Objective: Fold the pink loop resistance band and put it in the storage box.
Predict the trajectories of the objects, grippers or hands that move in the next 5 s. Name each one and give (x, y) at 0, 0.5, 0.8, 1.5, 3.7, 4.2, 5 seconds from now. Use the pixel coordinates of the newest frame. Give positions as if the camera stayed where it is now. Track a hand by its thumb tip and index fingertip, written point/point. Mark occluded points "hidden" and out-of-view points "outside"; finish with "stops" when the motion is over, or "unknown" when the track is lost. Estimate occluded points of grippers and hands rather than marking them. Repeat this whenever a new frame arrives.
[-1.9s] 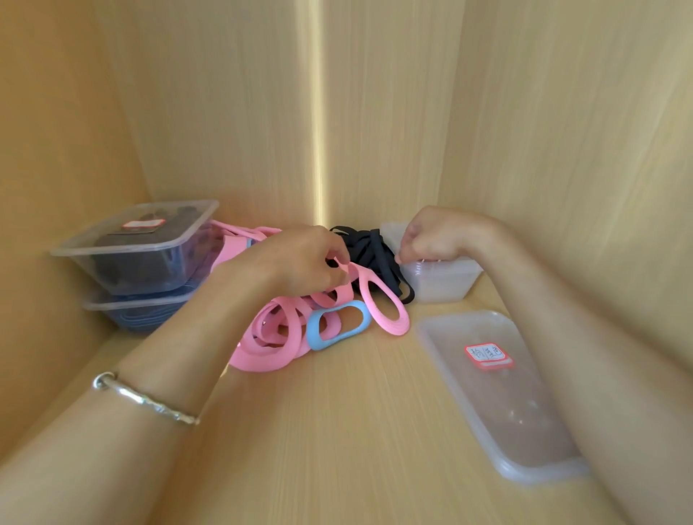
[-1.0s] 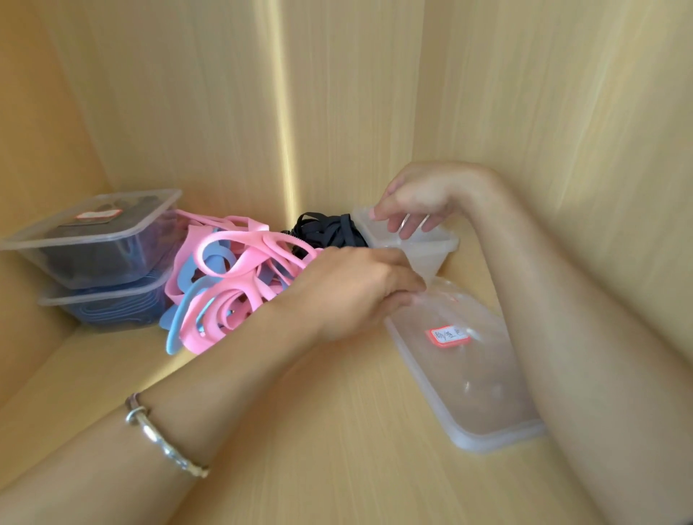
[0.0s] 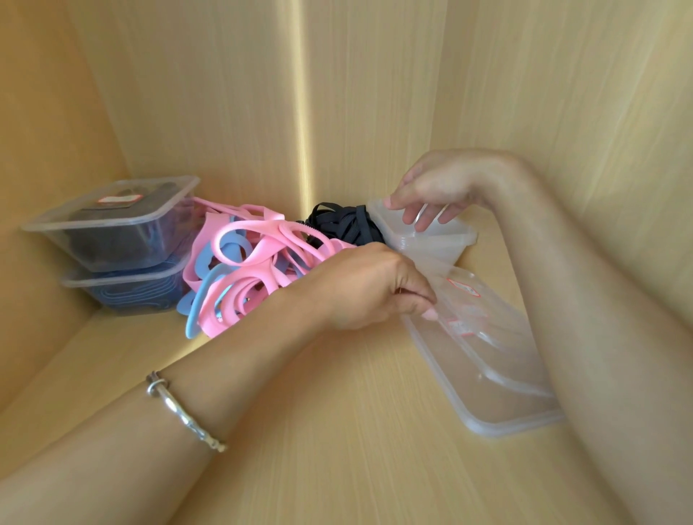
clear plastic storage box: (424, 236) (424, 236) (424, 236) (424, 236) (423, 241) (410, 242) (295, 314)
clear lid with red label: (493, 330) (494, 328) (492, 326) (495, 325) (466, 332) stops
clear lid with red label: hidden hidden (492, 378) (496, 341) (469, 345) stops
clear lid with red label: (485, 370) (485, 370) (485, 370) (484, 380) hidden hidden (148, 419)
left hand: (437, 308)/(436, 304) (436, 358)/(455, 329) (438, 345)/(453, 329) (444, 415)/(474, 340) unknown
right hand: (381, 204)/(392, 211) (386, 205)/(395, 210) (383, 208)/(393, 212) (384, 206)/(395, 211) (391, 239)/(406, 240) (406, 218)/(409, 220) (394, 309)/(384, 311)

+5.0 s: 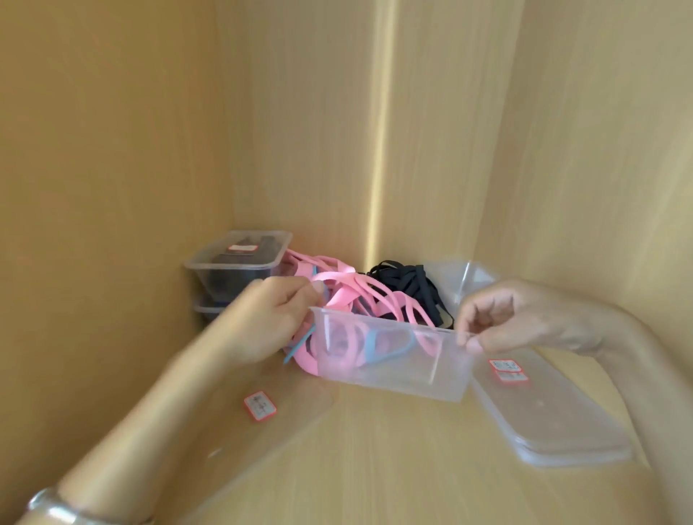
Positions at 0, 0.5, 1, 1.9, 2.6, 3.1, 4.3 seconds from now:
black strap with hooks and buckles: (394, 277) (394, 277) (397, 278) (405, 212) (398, 209) (418, 217) (420, 175)
clear plastic storage box: (392, 352) (413, 404) (416, 372) stops
left hand: (315, 281)/(312, 319) (355, 335)/(346, 342) (305, 334)/(295, 350) (420, 252)/(401, 239) (382, 217)/(391, 219) (441, 191)/(446, 171) (440, 252)/(432, 219)
right hand: (469, 357)/(464, 357) (454, 361)/(433, 366) (415, 273)/(435, 284) (419, 175)/(415, 180) (412, 175)/(408, 161) (417, 152)/(454, 157) (505, 82)/(503, 79)

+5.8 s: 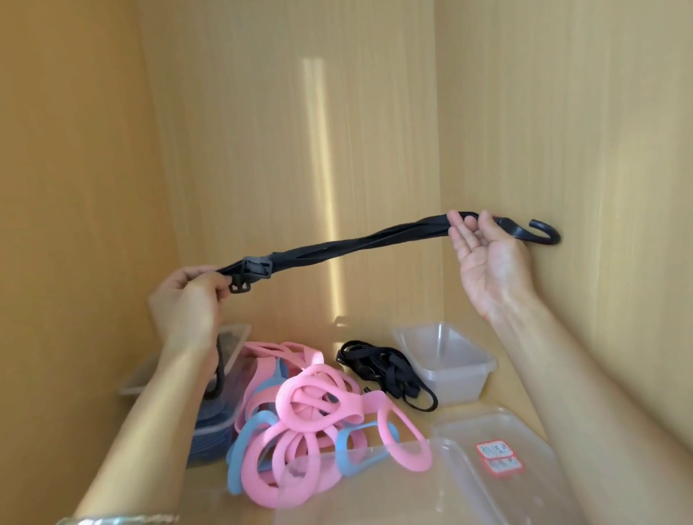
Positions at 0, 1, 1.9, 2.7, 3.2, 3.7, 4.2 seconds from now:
black strap with hooks and buckles: (346, 247) (385, 320) (349, 353) (320, 385) (309, 363) (323, 350) (359, 303)
left hand: (221, 282)/(221, 270) (313, 435)/(299, 448) (326, 324)/(325, 267) (354, 272)/(362, 257) (300, 224)/(309, 217) (295, 234)/(297, 221) (276, 277)/(298, 247)
right hand: (474, 217)/(467, 216) (489, 195)/(486, 197) (388, 231)/(386, 237) (350, 277)/(348, 281) (275, 400)/(288, 396) (297, 396)/(291, 383) (343, 317)/(342, 307)

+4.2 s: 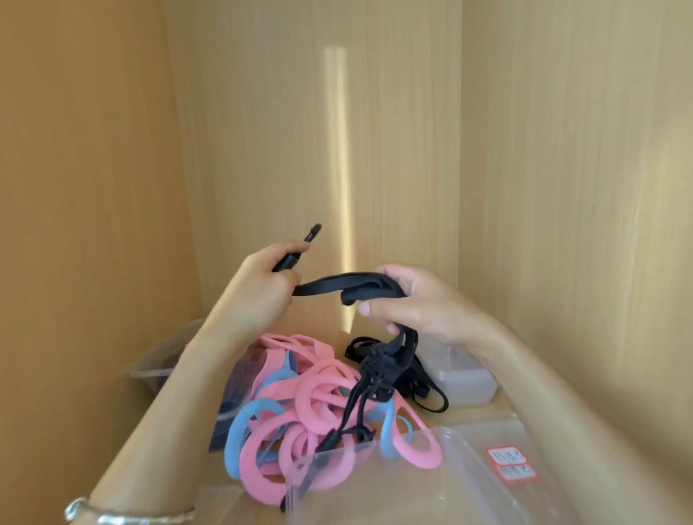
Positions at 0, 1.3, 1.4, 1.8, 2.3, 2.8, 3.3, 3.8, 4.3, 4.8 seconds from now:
black strap with hooks and buckles: (374, 298) (378, 307) (376, 307) (359, 261) (362, 285) (366, 285) (361, 292) (369, 297) (359, 270) (369, 291)
left hand: (290, 268)/(313, 238) (333, 313)/(362, 314) (327, 311)/(360, 309) (303, 249)/(326, 258) (298, 248)/(307, 235) (320, 284)/(351, 275) (335, 279)/(338, 288) (347, 292)/(350, 305) (298, 233)/(316, 245) (340, 259)/(339, 242)
right hand: (357, 311)/(355, 301) (362, 270)/(350, 271) (366, 266)/(352, 271) (366, 268)/(355, 278) (357, 288)/(340, 289) (365, 276)/(355, 273) (370, 272)/(360, 277) (372, 271)/(358, 263) (357, 301)/(340, 284) (357, 309)/(362, 307)

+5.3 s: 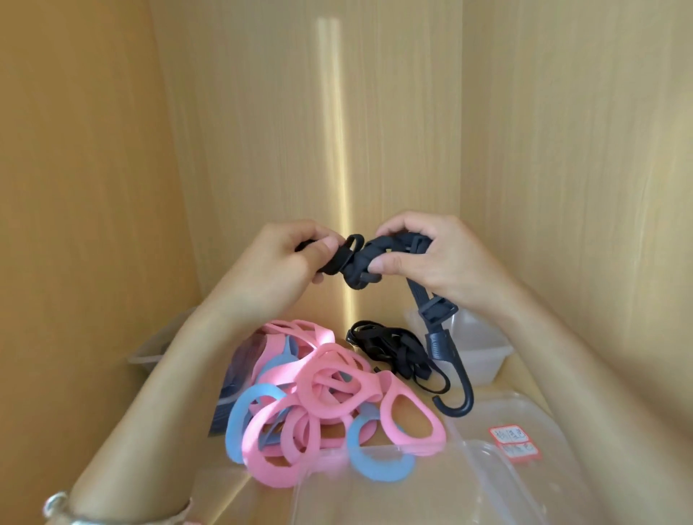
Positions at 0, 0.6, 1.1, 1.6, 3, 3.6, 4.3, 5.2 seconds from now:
black strap with hooks and buckles: (368, 262) (365, 224) (364, 250) (362, 289) (376, 225) (411, 284) (341, 498) outside
left hand: (330, 236)/(347, 251) (326, 217)/(342, 217) (343, 231)/(333, 218) (337, 273)/(361, 266) (360, 241)/(366, 233) (435, 326)/(396, 332) (372, 394)/(360, 430) (345, 395)/(379, 405)
right hand: (363, 264)/(369, 245) (364, 246)/(360, 240) (358, 329)/(356, 299) (373, 307)/(354, 284) (378, 232)/(357, 233) (391, 273)/(375, 289) outside/(323, 476) outside/(276, 504)

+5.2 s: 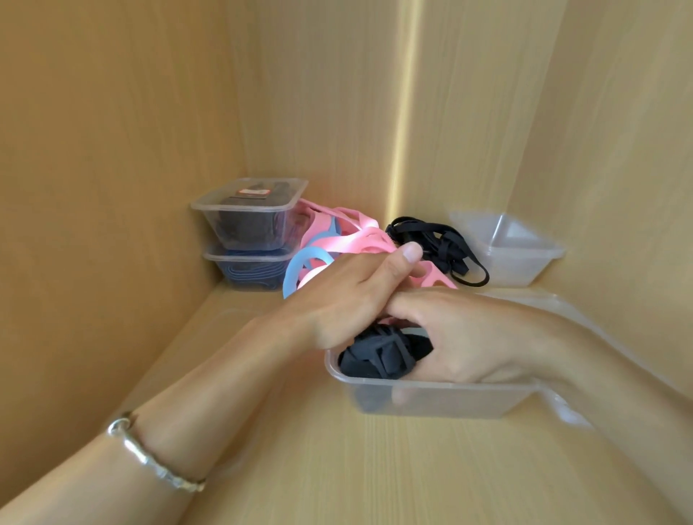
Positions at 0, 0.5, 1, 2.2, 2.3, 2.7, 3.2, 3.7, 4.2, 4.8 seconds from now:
black strap with hooks and buckles: (381, 357) (402, 363) (422, 348) (398, 334) stops
tangled thin black strap: (436, 247) (436, 247) (436, 247) (424, 228) (420, 231) (440, 255) (434, 150) (421, 124) (420, 166) (433, 230)
left hand: (416, 241)/(432, 272) (454, 345)/(446, 294) (442, 357)/(438, 247) (447, 231)/(434, 222) (427, 238)/(410, 229) (424, 233)/(409, 229) (399, 162)/(387, 148) (390, 125)/(396, 85) (367, 103)/(370, 126) (398, 213)/(404, 190)
right hand: (379, 392)/(336, 329) (417, 334)/(384, 303) (446, 281)/(417, 301) (432, 252)/(425, 257) (443, 252)/(436, 258) (428, 244)/(431, 247) (438, 154)/(443, 163) (426, 140)/(427, 153) (465, 157)/(455, 136) (415, 236)/(410, 223)

